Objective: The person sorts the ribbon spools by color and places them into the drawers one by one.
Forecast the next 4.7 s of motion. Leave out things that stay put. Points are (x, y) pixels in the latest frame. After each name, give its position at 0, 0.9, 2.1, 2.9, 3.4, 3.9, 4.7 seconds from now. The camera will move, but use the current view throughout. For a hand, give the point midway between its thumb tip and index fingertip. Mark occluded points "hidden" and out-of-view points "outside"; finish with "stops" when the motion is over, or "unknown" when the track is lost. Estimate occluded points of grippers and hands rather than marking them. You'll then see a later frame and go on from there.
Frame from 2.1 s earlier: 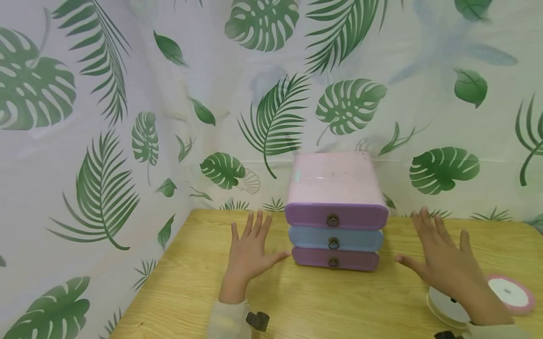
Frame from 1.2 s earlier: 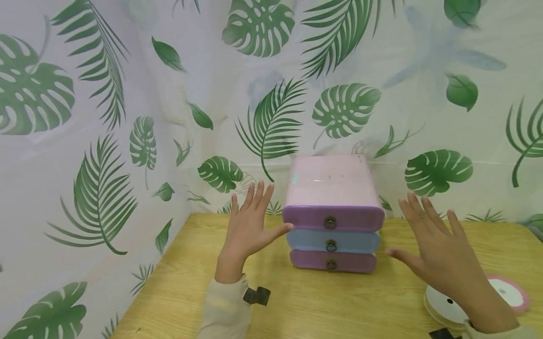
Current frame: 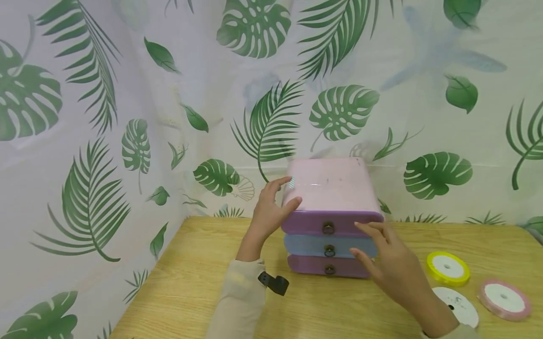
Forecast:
purple top drawer: (332, 224) (332, 224) (332, 224) (332, 224) (331, 225) (332, 232) (337, 252)
right hand: (352, 231) (337, 230) (334, 227) (331, 228) (328, 226) (330, 234) (336, 261)

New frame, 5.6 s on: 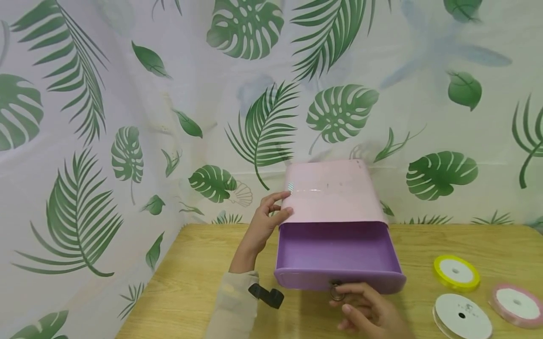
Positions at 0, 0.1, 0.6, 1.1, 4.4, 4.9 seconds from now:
white ribbon spool: (462, 316) (462, 316) (462, 316) (462, 316) (456, 298) (453, 277)
right hand: (343, 287) (345, 288) (368, 293) (410, 301) (448, 287) (443, 267)

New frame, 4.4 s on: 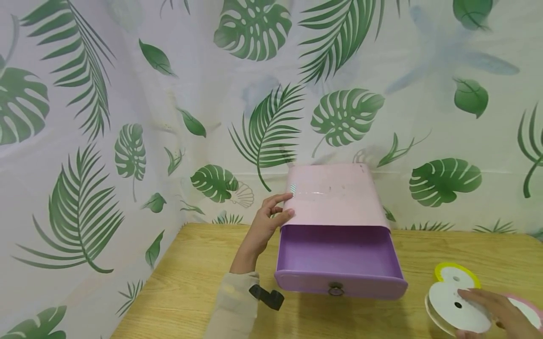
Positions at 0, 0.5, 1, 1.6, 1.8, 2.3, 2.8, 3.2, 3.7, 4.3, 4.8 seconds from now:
white ribbon spool: (457, 306) (456, 285) (453, 265) (420, 249) (403, 245) (365, 242) (346, 244) (343, 247) (337, 262) stops
right hand: (449, 295) (445, 274) (442, 259) (417, 248) (402, 246) (366, 243) (348, 243) (345, 245) (347, 245) (363, 249) (370, 274)

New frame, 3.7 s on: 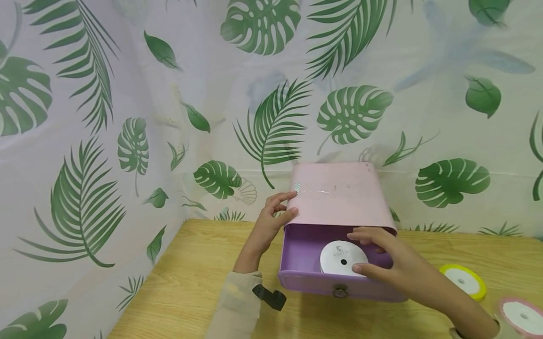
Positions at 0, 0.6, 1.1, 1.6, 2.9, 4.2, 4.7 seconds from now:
purple top drawer: (343, 277) (343, 277) (343, 277) (343, 277) (344, 275) (342, 240) (341, 236)
right hand: (352, 245) (369, 249) (377, 275) (365, 296) (342, 288) (340, 243) (339, 236)

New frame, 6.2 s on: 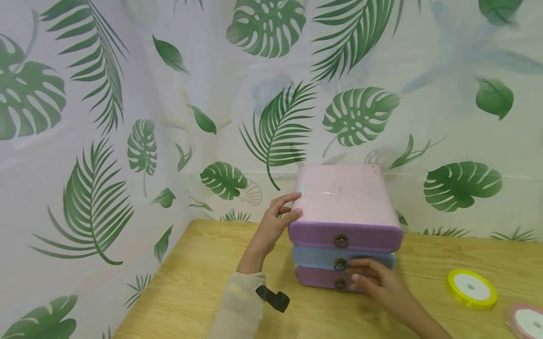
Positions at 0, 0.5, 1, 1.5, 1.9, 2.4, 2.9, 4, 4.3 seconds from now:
blue drawer: (343, 260) (343, 260) (343, 261) (341, 260) (341, 262) (340, 270) (343, 276) (347, 287) (347, 289)
right hand: (352, 260) (349, 263) (337, 260) (335, 259) (337, 261) (338, 268) (340, 280) (345, 302) (344, 306)

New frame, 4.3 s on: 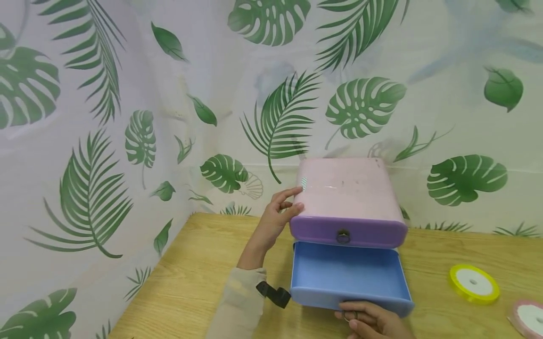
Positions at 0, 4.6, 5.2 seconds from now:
pink ribbon spool: (531, 319) hidden (458, 283)

